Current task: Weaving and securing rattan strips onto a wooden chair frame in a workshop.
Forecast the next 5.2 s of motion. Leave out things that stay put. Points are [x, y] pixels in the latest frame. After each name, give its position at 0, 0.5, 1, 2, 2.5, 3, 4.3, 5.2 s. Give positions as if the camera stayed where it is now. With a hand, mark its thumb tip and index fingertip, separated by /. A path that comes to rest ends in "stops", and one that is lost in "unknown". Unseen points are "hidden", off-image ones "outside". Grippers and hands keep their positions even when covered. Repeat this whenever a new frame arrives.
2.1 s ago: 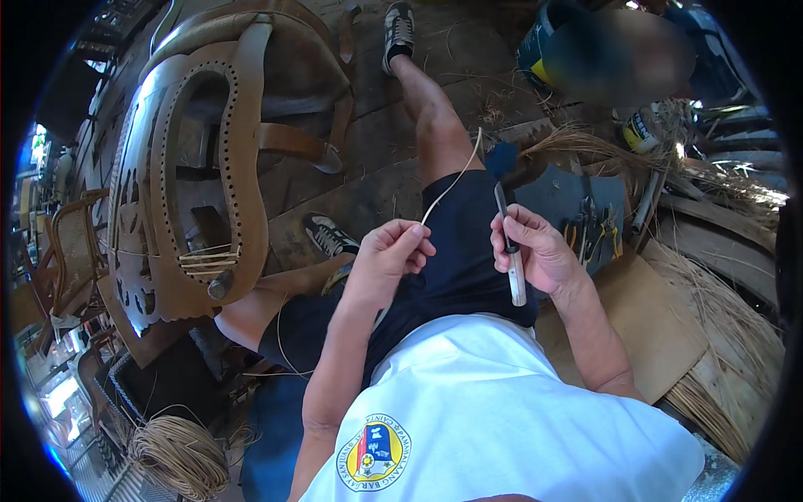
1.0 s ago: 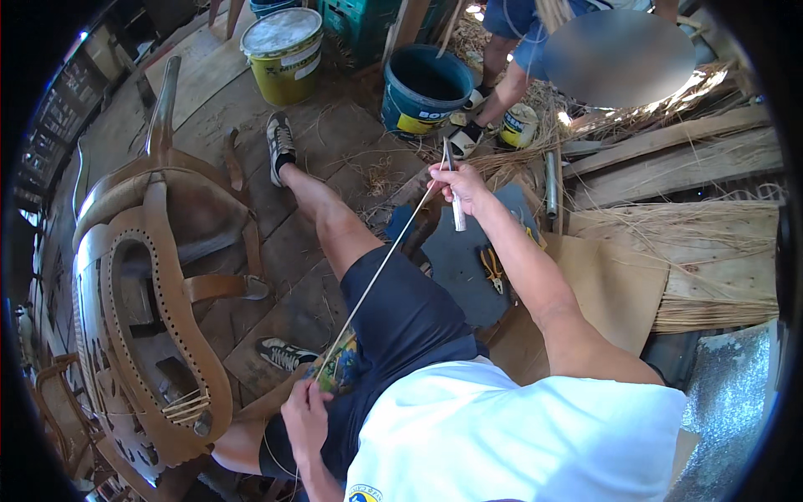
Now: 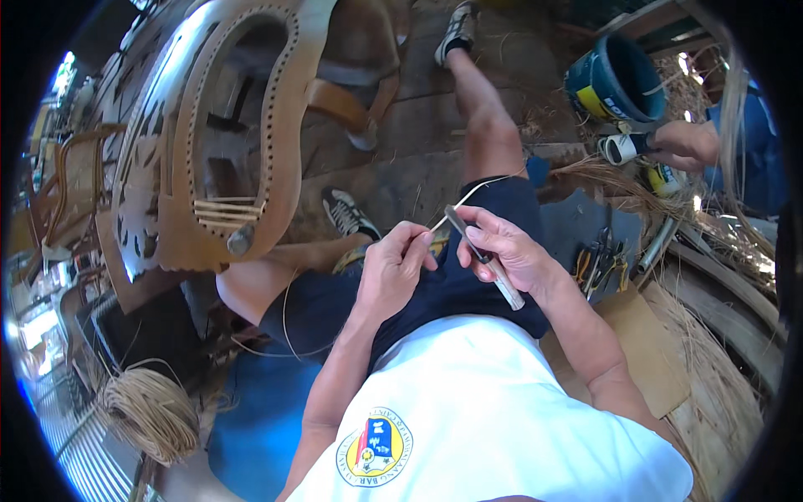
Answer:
thin rattan strip: [439, 225] [438, 228] [428, 252] [431, 243] [431, 256] [485, 217] [489, 225] [487, 229]
knife with pale handle: [484, 259] [464, 272] [529, 232] [455, 279] [487, 264] [481, 267] [497, 265] [536, 236]
left hand: [428, 237]/[430, 241] [425, 249]/[426, 248] [403, 275]/[405, 272] [415, 261]/[418, 260] [416, 272]/[412, 270] [443, 247]/[445, 243] [460, 250]/[460, 247] [459, 244]/[458, 247]
right hand: [473, 226]/[453, 222] [446, 250]/[431, 236] [518, 199]/[508, 189] [435, 261]/[419, 247] [471, 242]/[459, 235] [470, 242]/[455, 232] [488, 238]/[478, 229] [529, 208]/[521, 201]

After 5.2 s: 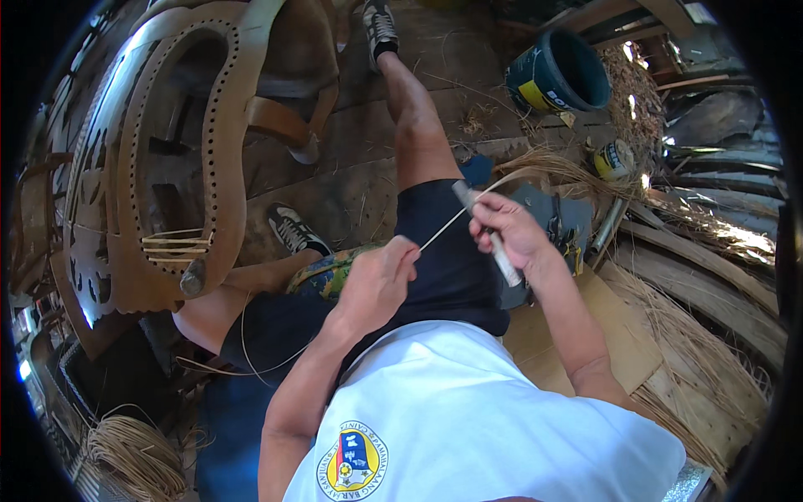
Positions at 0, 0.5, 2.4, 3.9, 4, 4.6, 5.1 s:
thin rattan strip: [439, 233] [331, 256] [334, 324] [318, 269] [317, 270] [323, 278] [326, 293]
knife with pale handle: [488, 235] [541, 238] [524, 246] stops
left hand: [413, 253]/[411, 255] [313, 297]/[319, 300] [270, 390]/[274, 380] [284, 319]/[288, 340] [284, 325]/[287, 348] [277, 354]/[281, 379] [275, 355]/[282, 382]
right hand: [479, 208]/[471, 202] [528, 210]/[533, 207] [466, 200]/[468, 195] [351, 211]/[351, 208] [351, 211]/[352, 207] [384, 181]/[390, 176] [415, 179]/[421, 174]

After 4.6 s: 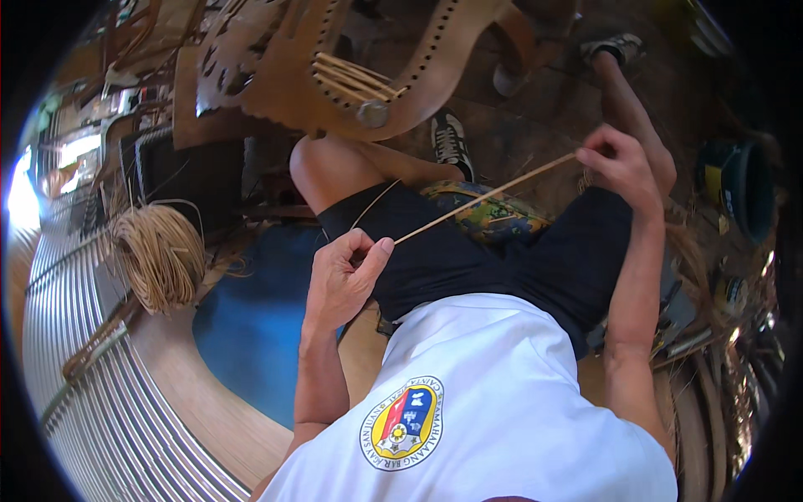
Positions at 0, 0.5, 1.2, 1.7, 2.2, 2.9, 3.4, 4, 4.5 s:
thin rattan strip: [477, 201] [473, 216] [545, 195] [453, 201] [450, 193] [549, 109] [587, 191] [571, 203] [560, 194]
knife with pale handle: [633, 302] [633, 302] [633, 302] [633, 302] [633, 302] [633, 302] [629, 293] [598, 250] [561, 248]
left hand: [385, 240]/[370, 265] [384, 239]/[371, 268] [463, 226]/[456, 196] [559, 210]/[556, 212] [550, 212]/[545, 211] [542, 135]/[550, 137] [576, 205]/[570, 213] [567, 206]/[561, 216] [536, 210]/[535, 216]
right hand: [577, 157]/[583, 156] [607, 176]/[614, 177] [629, 204]/[632, 204] [622, 188]/[630, 181] [581, 191]/[585, 185] [711, 301]/[713, 296] [612, 298]/[625, 296] [599, 226]/[583, 202] [552, 221]/[534, 204]

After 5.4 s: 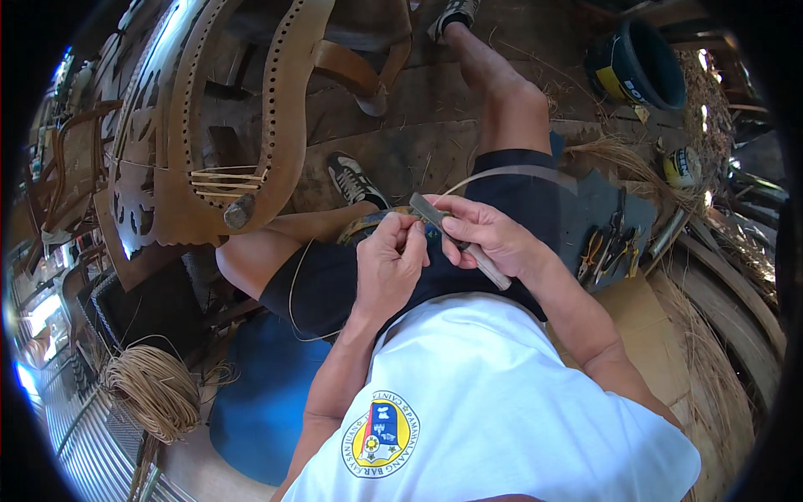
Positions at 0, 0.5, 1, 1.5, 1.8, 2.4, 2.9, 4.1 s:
thin rattan strip: [433, 202] [435, 223] [452, 240] [395, 232] [404, 222] [425, 202] [433, 217] [438, 203]
knife with pale handle: [460, 241] [487, 224] [541, 210] [583, 249] [581, 249] [573, 248] stops
left hand: [420, 224]/[423, 230] [418, 248]/[416, 252] [422, 275]/[421, 273] [385, 251]/[386, 259] [395, 240]/[398, 248] [412, 229]/[409, 236] [407, 242]/[403, 247] [414, 242]/[410, 251]
right hand: [448, 221]/[422, 208] [473, 201]/[453, 192] [529, 186]/[512, 174] [581, 220]/[583, 222] [582, 226]/[593, 221] [501, 201]/[501, 177] [497, 168]/[494, 176] [519, 171]/[516, 168]

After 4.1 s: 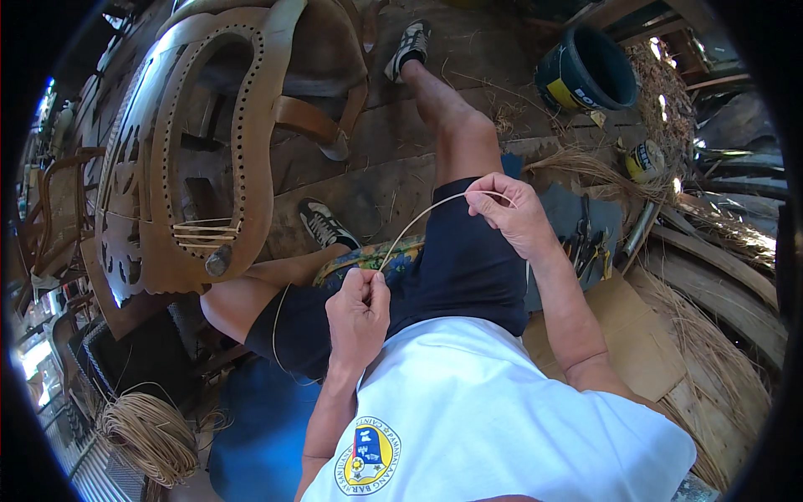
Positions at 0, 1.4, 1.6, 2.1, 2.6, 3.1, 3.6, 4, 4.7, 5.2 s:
thin rattan strip: [398, 238] [397, 231] [410, 229] [462, 216] [430, 163] [521, 244] [501, 240] [465, 235] [470, 240] [430, 256]
left hand: [380, 277]/[377, 286] [379, 265]/[377, 275] [391, 261]/[387, 269] [414, 247]/[410, 257] [420, 193]/[424, 205] [460, 248]/[459, 269] [471, 247]/[459, 267] [431, 252]/[422, 269] [247, 345]/[251, 346] [239, 377]/[241, 381]
right hand: [469, 197]/[467, 195] [520, 203]/[520, 168] [486, 212]/[486, 194] [512, 194]/[516, 200] [636, 191]/[617, 187] [596, 222]/[568, 205] [526, 237]/[508, 232] [465, 260]/[451, 254] [625, 158]/[622, 159] [599, 144]/[597, 137]

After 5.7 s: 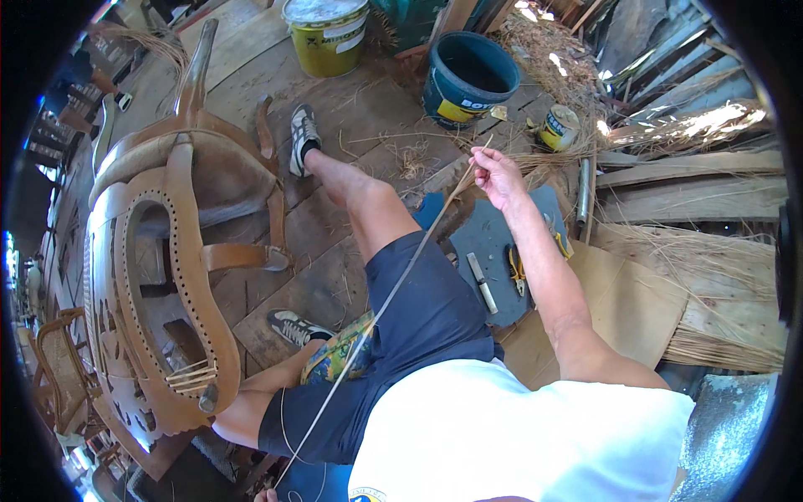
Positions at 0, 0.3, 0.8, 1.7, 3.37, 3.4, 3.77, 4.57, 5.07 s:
thin rattan strip: [364, 336] [361, 357] [268, 372] [325, 390] [424, 110] [428, 121] [366, 248] [397, 245] [395, 279]
left hand: [271, 492]/[273, 494] outside [411, 314]/[374, 285] [302, 447]/[305, 446] [120, 489]/[113, 483] [142, 483]/[128, 466] [383, 286]/[374, 268] [310, 389]/[310, 384] [335, 368]/[341, 369]
right hand: [474, 153]/[473, 149] [482, 141]/[484, 141] [406, 217]/[402, 209] [376, 291]/[374, 289] [441, 131]/[436, 132] [432, 142]/[426, 140] [360, 207]/[362, 201] [583, 62]/[582, 64] [560, 235]/[559, 237]

